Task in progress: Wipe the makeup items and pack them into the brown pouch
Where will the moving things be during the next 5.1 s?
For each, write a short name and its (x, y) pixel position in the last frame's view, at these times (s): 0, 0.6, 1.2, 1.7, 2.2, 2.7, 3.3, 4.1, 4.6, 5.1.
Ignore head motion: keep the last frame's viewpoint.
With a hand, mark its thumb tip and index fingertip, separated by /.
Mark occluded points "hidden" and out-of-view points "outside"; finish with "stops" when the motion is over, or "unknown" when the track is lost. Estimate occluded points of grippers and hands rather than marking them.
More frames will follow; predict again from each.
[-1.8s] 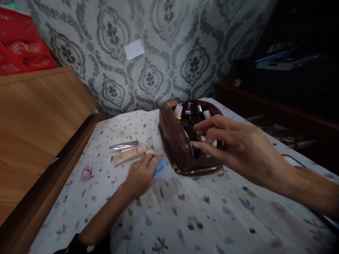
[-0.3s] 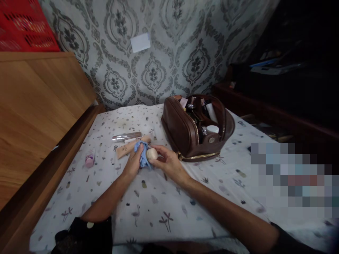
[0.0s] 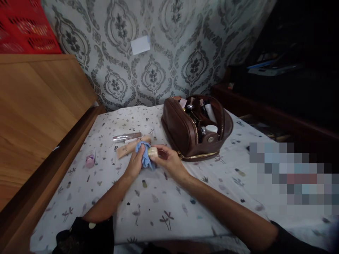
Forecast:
blue cloth: (145, 155) (150, 158) (151, 158) (150, 158) (146, 160) (147, 148) (187, 101) (174, 108) stops
small cream-colored jar: (153, 152) (156, 151) (157, 152) (158, 158) (156, 159) (161, 151) (184, 128) (186, 128) (199, 92) (196, 97)
brown leather pouch: (196, 128) (196, 128) (196, 128) (196, 128) (196, 128) (196, 128) (196, 128) (193, 128) (192, 134) (195, 135)
left hand: (143, 144)/(149, 146) (153, 154)/(153, 149) (155, 154)/(155, 149) (154, 159)/(155, 148) (152, 154)/(152, 154) (154, 143)/(150, 144) (198, 100)/(186, 105) (180, 101)/(190, 101) (177, 100)/(180, 101) (176, 101)/(179, 103)
right hand: (150, 157)/(151, 148) (155, 152)/(152, 148) (157, 149)/(154, 152) (161, 148)/(157, 156) (158, 163)/(154, 155) (162, 162)/(156, 145) (182, 134)/(184, 121) (185, 137)/(185, 123) (199, 95)/(197, 90) (179, 103)/(178, 103)

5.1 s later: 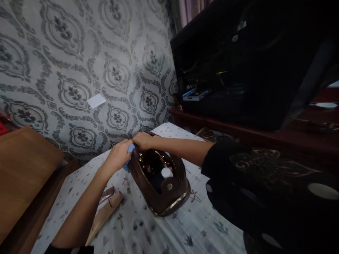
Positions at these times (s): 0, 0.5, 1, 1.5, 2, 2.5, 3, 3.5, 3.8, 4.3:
blue cloth: (129, 155) (130, 154) (129, 153) (113, 171) (105, 227) (96, 230) (106, 201) (97, 211) (108, 231) (114, 235)
small cream-colored jar: (144, 142) (144, 145) (143, 149) hidden hidden hidden hidden hidden hidden hidden
beige makeup tube: (105, 214) (105, 214) (105, 214) (105, 214) (105, 214) (103, 226) (109, 213) stops
left hand: (129, 148)/(134, 148) (131, 147)/(135, 148) (131, 148)/(139, 142) (115, 164)/(119, 154) (98, 237)/(106, 209) (91, 223)/(103, 205) (100, 206)/(109, 196) (88, 222)/(97, 208) (95, 237)/(106, 221) (107, 239)/(117, 221)
right hand: (136, 147)/(137, 145) (141, 149)/(136, 145) (145, 138)/(143, 137) (147, 144)/(141, 146) (117, 251)/outside (119, 231)/(111, 231) (120, 241)/(117, 243) (117, 245)/(108, 236) (125, 223)/(119, 216) (124, 233)/(122, 229)

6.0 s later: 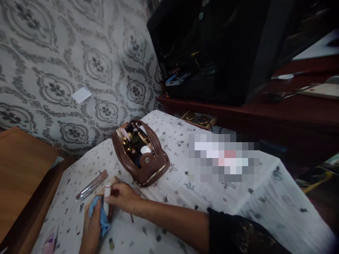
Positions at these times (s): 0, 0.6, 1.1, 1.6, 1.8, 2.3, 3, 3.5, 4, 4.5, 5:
blue cloth: hidden (98, 198) (95, 203) (108, 200) (105, 205) (104, 206) (98, 207) (102, 207) (93, 206) (99, 195) (117, 179)
small white cosmetic stick: (107, 198) (107, 198) (103, 190) (115, 185) (113, 187) (111, 187) (108, 194) (105, 187) (100, 200) (105, 173) (126, 134)
right hand: (103, 202)/(106, 200) (103, 203)/(103, 198) (104, 192)/(105, 188) (110, 185)/(111, 189) (106, 192)/(109, 194) (108, 195)/(107, 192) (105, 198)/(104, 194) (102, 196)/(104, 193) (100, 206)/(100, 196) (100, 180)/(101, 170) (126, 133)/(122, 123)

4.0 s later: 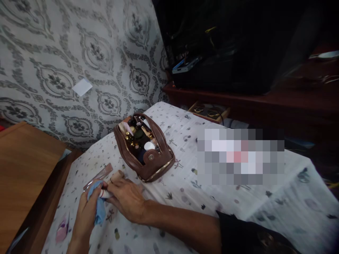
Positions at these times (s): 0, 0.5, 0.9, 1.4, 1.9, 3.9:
blue cloth: (98, 201) (103, 191) (120, 177) (121, 177) (121, 178) (110, 214)
small white cosmetic stick: (105, 194) (107, 172) (128, 130) (128, 140) hidden hidden
left hand: (103, 181)/(105, 182) (106, 175)/(106, 165) (119, 173)/(127, 154) (120, 173)/(127, 154) (119, 173)/(126, 155) (104, 212)/(111, 193)
right hand: (105, 200)/(104, 191) (101, 180)/(102, 169) (128, 129)/(123, 118) (131, 143)/(127, 145) (133, 145)/(130, 147) unknown

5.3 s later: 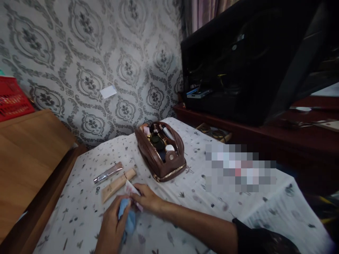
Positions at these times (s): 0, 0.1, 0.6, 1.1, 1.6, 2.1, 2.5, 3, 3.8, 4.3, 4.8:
blue cloth: (127, 215) (121, 205) (131, 204) (123, 199) (127, 214) (125, 212) (134, 204) (126, 195) (116, 194) (119, 206) (122, 202)
flat pink and white packet: (133, 194) (134, 190) (141, 200) (141, 202) (145, 199) (142, 199) hidden hidden (141, 196) (138, 216) (140, 213)
left hand: (128, 203)/(131, 197) (124, 196)/(127, 188) (133, 194)/(134, 185) (120, 191)/(122, 187) (129, 192)/(129, 196) (122, 187)/(123, 195) (139, 211)/(137, 187) (129, 199)/(128, 187) (111, 187)/(118, 186) (122, 196)/(125, 198) (121, 190)/(124, 201)
right hand: (130, 196)/(128, 196) (132, 201)/(129, 198) (138, 207)/(133, 194) (136, 206)/(130, 201) (135, 208)/(134, 199) (133, 208)/(131, 202) (136, 203)/(137, 197) (126, 198)/(126, 189) (125, 195)/(128, 198) (124, 223)/(130, 213) (123, 220)/(133, 209)

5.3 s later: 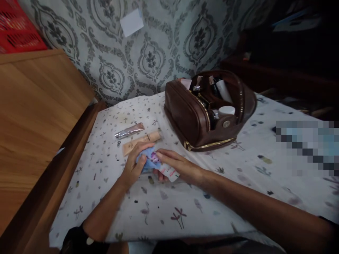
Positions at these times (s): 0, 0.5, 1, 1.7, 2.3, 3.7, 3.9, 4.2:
blue cloth: (146, 159) (147, 161) (145, 162) (144, 161) (144, 161) (219, 154) (225, 151) (227, 150)
flat pink and white packet: (165, 167) (157, 161) (155, 158) (160, 162) (164, 168) outside hidden hidden
left hand: (146, 154)/(153, 146) (146, 151)/(150, 153) (140, 147)/(149, 151) (150, 155)/(152, 149) (150, 155)/(153, 150) (223, 152)/(218, 122) (220, 152)/(233, 125) (212, 158)/(228, 126)
right hand: (154, 154)/(154, 161) (151, 160)/(150, 161) (152, 165)/(150, 157) (154, 154)/(156, 162) (156, 153)/(160, 162) unknown

